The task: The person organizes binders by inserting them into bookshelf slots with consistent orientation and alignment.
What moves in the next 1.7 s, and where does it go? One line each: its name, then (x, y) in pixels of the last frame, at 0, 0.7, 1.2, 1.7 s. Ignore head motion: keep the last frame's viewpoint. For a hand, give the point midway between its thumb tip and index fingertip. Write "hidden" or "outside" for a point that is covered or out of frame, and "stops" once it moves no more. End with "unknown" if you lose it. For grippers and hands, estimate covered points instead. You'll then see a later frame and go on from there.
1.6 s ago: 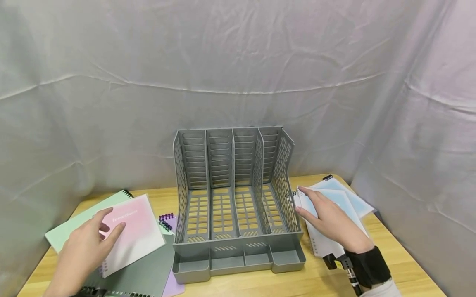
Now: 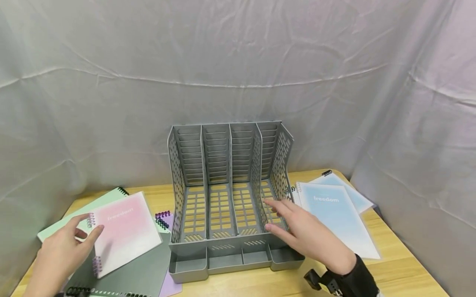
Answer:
left hand: (97, 219) (83, 219) (79, 221) (79, 225)
right hand: (265, 213) (203, 257) (170, 277) (152, 292)

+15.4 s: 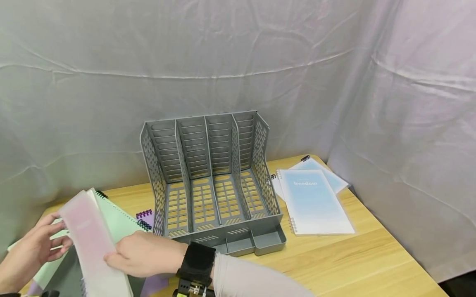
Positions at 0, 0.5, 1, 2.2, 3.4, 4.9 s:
pink spiral notebook: (94, 246) (106, 239) (111, 234) (139, 214) (164, 201) (181, 196)
right hand: (121, 259) (131, 255) (134, 252) (166, 232) (190, 222) (208, 217)

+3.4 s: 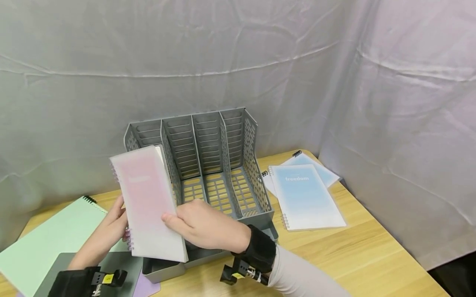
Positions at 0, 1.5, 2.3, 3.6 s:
pink spiral notebook: (149, 204) (167, 198) (178, 194) hidden
left hand: (140, 197) (151, 200) (149, 203) unknown
right hand: (177, 224) (196, 218) (207, 214) unknown

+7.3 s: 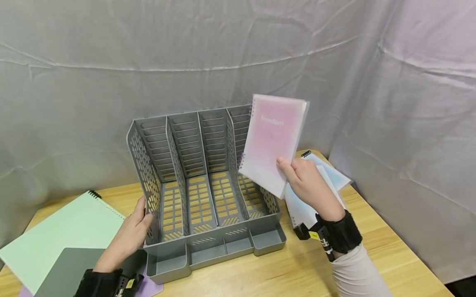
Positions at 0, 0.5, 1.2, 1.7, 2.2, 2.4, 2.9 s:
pink spiral notebook: (272, 144) (269, 147) (265, 152) stops
right hand: (289, 170) (280, 171) (278, 173) (276, 175) stops

